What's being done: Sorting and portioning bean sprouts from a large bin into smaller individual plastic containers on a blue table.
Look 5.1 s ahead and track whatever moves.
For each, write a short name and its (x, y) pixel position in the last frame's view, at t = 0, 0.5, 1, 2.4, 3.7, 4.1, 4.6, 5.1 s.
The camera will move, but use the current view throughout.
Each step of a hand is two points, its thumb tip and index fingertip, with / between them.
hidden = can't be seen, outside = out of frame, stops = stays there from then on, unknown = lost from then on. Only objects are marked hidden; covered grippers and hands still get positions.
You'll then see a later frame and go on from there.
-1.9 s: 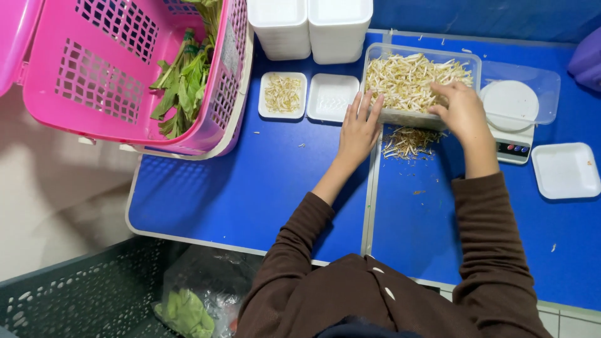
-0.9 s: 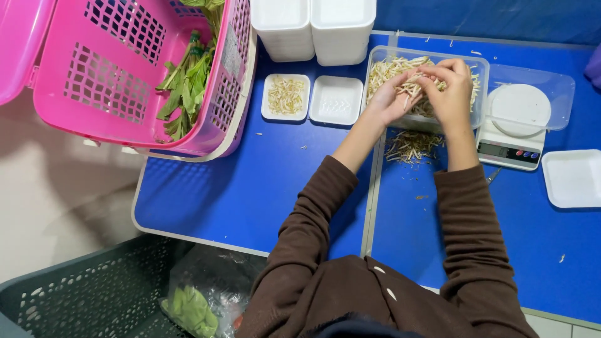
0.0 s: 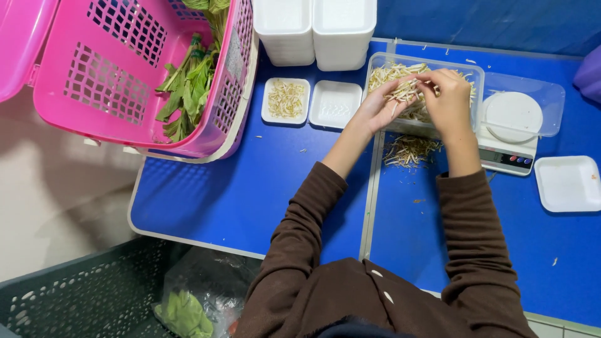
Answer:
handful of bean sprouts: (405, 90) (398, 91) (402, 89) (422, 86) (513, 111) stops
left hand: (398, 81)/(413, 77) (395, 78)/(409, 78) (386, 74)/(413, 73) (422, 77)/(432, 62) (359, 110)/(364, 98) (390, 87)/(396, 75) stops
right hand: (419, 83)/(417, 77) (392, 103)/(390, 94) (444, 93)/(443, 78) (442, 82)/(433, 69) (564, 71)/(552, 66) (421, 119)/(420, 95) (418, 119)/(418, 101) (433, 99)/(430, 92)

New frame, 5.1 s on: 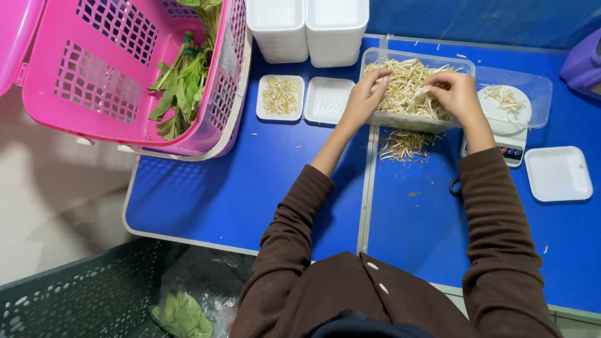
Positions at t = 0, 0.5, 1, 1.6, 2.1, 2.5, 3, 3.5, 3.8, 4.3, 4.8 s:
handful of bean sprouts: (427, 89) (424, 68) (396, 86) stops
left hand: (388, 78)/(393, 71) (392, 64)/(410, 65) (393, 65)/(411, 62) (393, 71)/(408, 66) (395, 69)/(411, 60) stops
right hand: (428, 90)/(424, 84) (426, 66)/(432, 56) (401, 81)/(399, 72) (415, 70)/(415, 64) (427, 76)/(423, 68) (417, 79)/(412, 78) (412, 81)/(409, 84) (414, 83)/(407, 83) (415, 84)/(408, 83) (411, 83)/(406, 81) (428, 81)/(429, 78)

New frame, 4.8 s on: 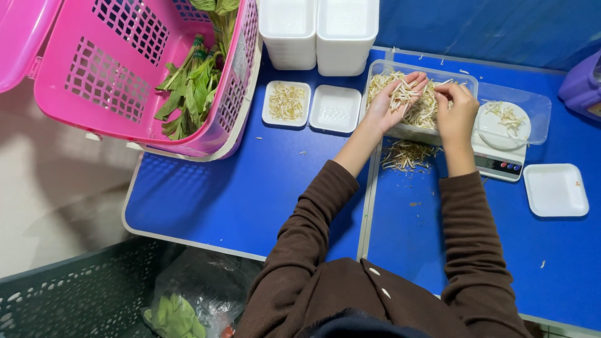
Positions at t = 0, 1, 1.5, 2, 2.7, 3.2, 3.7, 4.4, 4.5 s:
handful of bean sprouts: (405, 94) (432, 99) (447, 101) (516, 111) hidden hidden hidden hidden hidden
handful of bean sprouts: hidden hidden hidden hidden hidden hidden (441, 80) (400, 94) (398, 95)
left hand: (401, 81)/(418, 72) (446, 80)/(456, 75) (446, 88)/(453, 63) (394, 81)/(398, 68) (408, 77)/(414, 70) (406, 79)/(411, 74) (403, 73)/(410, 69) (403, 76)/(421, 73) (402, 79)/(414, 78)
right hand: (434, 92)/(435, 89) (440, 85)/(432, 81) (454, 86)/(454, 77) (551, 83)/(536, 81) (424, 101)/(431, 89) (415, 111)/(416, 94) (442, 70)/(443, 68) (406, 85)/(406, 78) (410, 81)/(407, 78)

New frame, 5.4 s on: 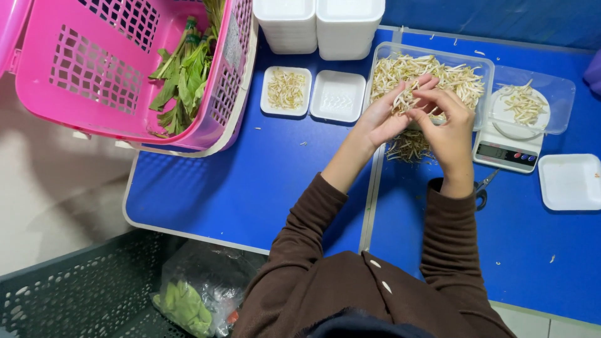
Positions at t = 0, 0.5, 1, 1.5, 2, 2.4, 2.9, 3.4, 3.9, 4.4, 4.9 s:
handful of bean sprouts: (406, 100) (402, 102) (398, 103) (399, 110) (399, 104) (405, 109) (405, 108) (402, 109) (397, 113) (399, 131) (412, 150)
left hand: (404, 82)/(429, 77) (395, 84)/(417, 77) (395, 88)/(417, 80) (398, 89)/(419, 83) (395, 87)/(418, 80) (401, 91)/(426, 83) (399, 96)/(422, 86) (398, 98)/(420, 86) (393, 98)/(413, 88) (397, 114)/(415, 104) (402, 133)/(422, 123)
right hand: (407, 106)/(415, 90) (411, 108)/(409, 98) (406, 107)/(401, 101) (410, 106)/(401, 102) (432, 121)/(430, 119) (436, 115)/(443, 108) (394, 127)/(389, 123) (391, 132)/(384, 124) (434, 138)/(432, 129) (437, 144)/(423, 140) (439, 143)/(422, 138)

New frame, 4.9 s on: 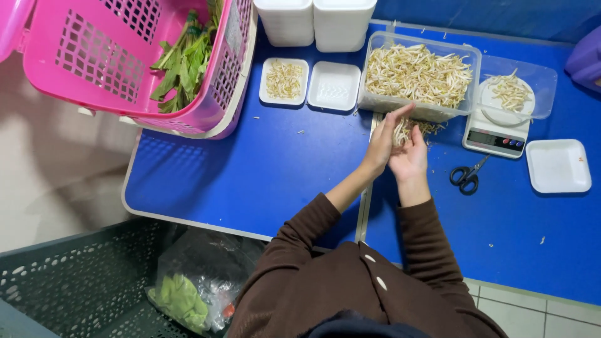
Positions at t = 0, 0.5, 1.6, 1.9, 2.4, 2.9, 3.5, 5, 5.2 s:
handful of bean sprouts: (403, 132) hidden (540, 78) hidden hidden hidden hidden hidden hidden
handful of bean sprouts: hidden hidden hidden hidden hidden hidden (433, 94) (399, 77) (404, 81)
left hand: (393, 113)/(412, 105) (427, 146)/(439, 130) (322, 152)/(332, 145) (318, 150)/(330, 143) (317, 149)/(329, 142) (317, 151)/(329, 143) (384, 88)/(402, 82) (403, 60)/(417, 58) (400, 67)/(416, 63)
right hand: (429, 125)/(413, 121) (428, 128)/(419, 124) (563, 60)/(549, 59) (582, 56)/(566, 54) (580, 53)/(563, 52) (429, 98)/(429, 78) (431, 88)/(430, 87) (409, 57)/(407, 54) (432, 52)/(428, 46)

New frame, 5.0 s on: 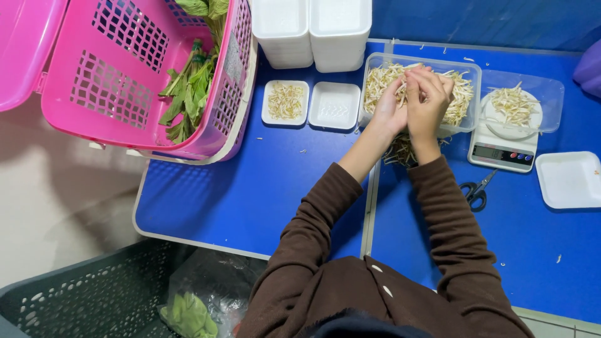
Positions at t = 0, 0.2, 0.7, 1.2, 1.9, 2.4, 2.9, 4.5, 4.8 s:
handful of bean sprouts: (402, 92) (406, 96) (404, 102) (408, 119) (407, 121) (406, 123) (414, 136) hidden hidden
left hand: (404, 76)/(418, 73) (402, 83)/(417, 78) (402, 89)/(418, 79) (413, 103)/(417, 85) (416, 109)/(418, 88) (423, 116)/(426, 94) (430, 120)/(438, 98) (355, 164)/(361, 160) (353, 164)/(359, 160)
right hand: (408, 77)/(406, 74) (431, 71)/(427, 65) (438, 99)/(441, 89) (446, 110)/(437, 92) (444, 111)/(433, 95) (439, 111)/(429, 97) (424, 108)/(413, 99) outside/(599, 43) (579, 45)/(562, 45)

